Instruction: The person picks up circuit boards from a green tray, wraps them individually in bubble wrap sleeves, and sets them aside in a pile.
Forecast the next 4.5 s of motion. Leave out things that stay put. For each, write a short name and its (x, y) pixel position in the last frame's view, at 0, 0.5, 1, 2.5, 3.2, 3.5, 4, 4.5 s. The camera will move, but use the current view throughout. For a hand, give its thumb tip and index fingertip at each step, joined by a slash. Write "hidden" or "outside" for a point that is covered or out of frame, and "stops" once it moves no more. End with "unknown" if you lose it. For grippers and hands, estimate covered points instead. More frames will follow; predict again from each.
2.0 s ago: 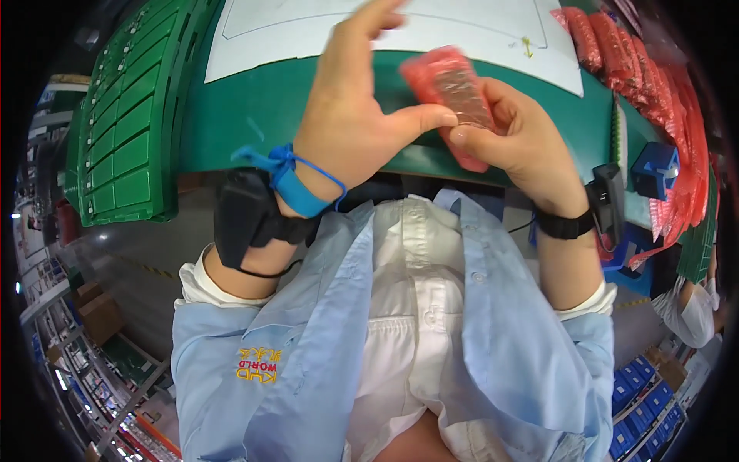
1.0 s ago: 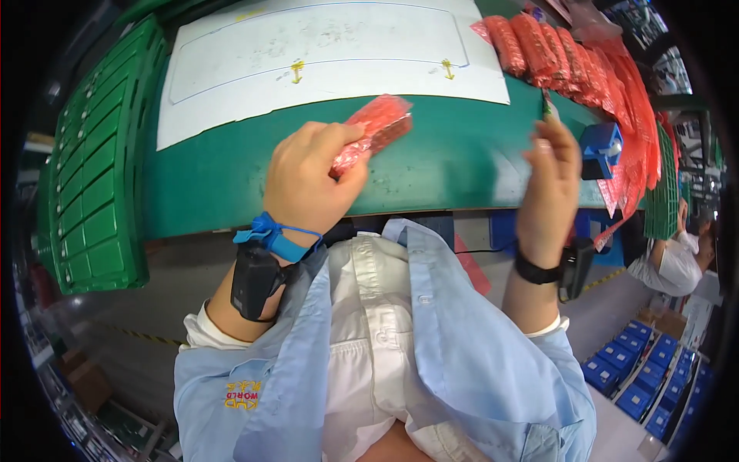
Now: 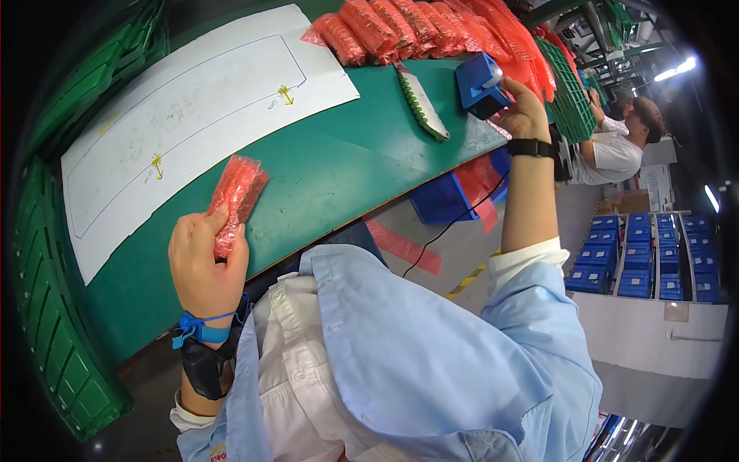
circuit boards wrapped in pink bubble wrap: (234, 203) (235, 206) (235, 207) (253, 190) (234, 187) (269, 180) (410, 36) outside
left hand: (235, 231)/(224, 209) (237, 225)/(226, 202) (241, 223)/(231, 200) (192, 268)/(180, 242) (173, 259)/(163, 226) (162, 269)/(189, 238) (198, 245)/(199, 230) (202, 250)/(198, 236)
right hand: (504, 72)/(498, 77) (523, 90)/(515, 91) (480, 120)/(476, 125) (188, 242)/(203, 258) (194, 248)/(225, 244) (180, 272)/(184, 230) (374, 9)/(382, 8) outside

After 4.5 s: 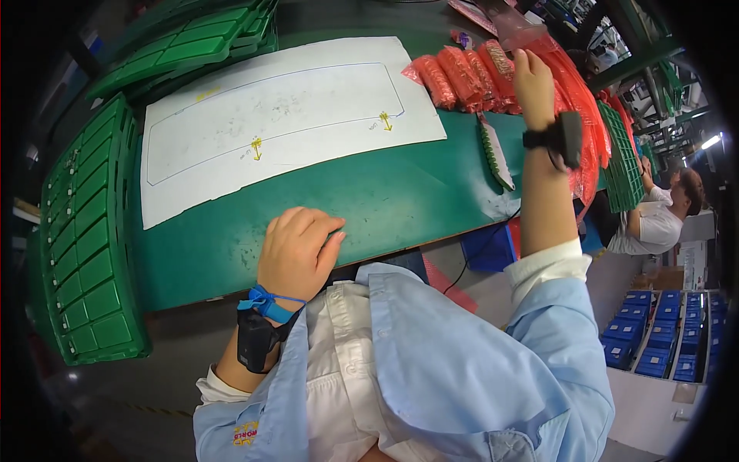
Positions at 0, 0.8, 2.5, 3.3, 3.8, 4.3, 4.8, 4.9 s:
left hand: (338, 237)/(339, 226) outside (397, 158)/(389, 133) (458, 189)/(452, 161) (435, 217)/(431, 185) (416, 246)/(414, 211) (388, 259)/(388, 224) (381, 259)/(381, 227)
right hand: (511, 53)/(514, 56) (408, 230)/(410, 217) (510, 124)/(514, 122) (551, 160)/(555, 157) (580, 185)/(591, 177) (617, 142)/(619, 152) (630, 169)/(627, 173) (655, 172)/(653, 170)

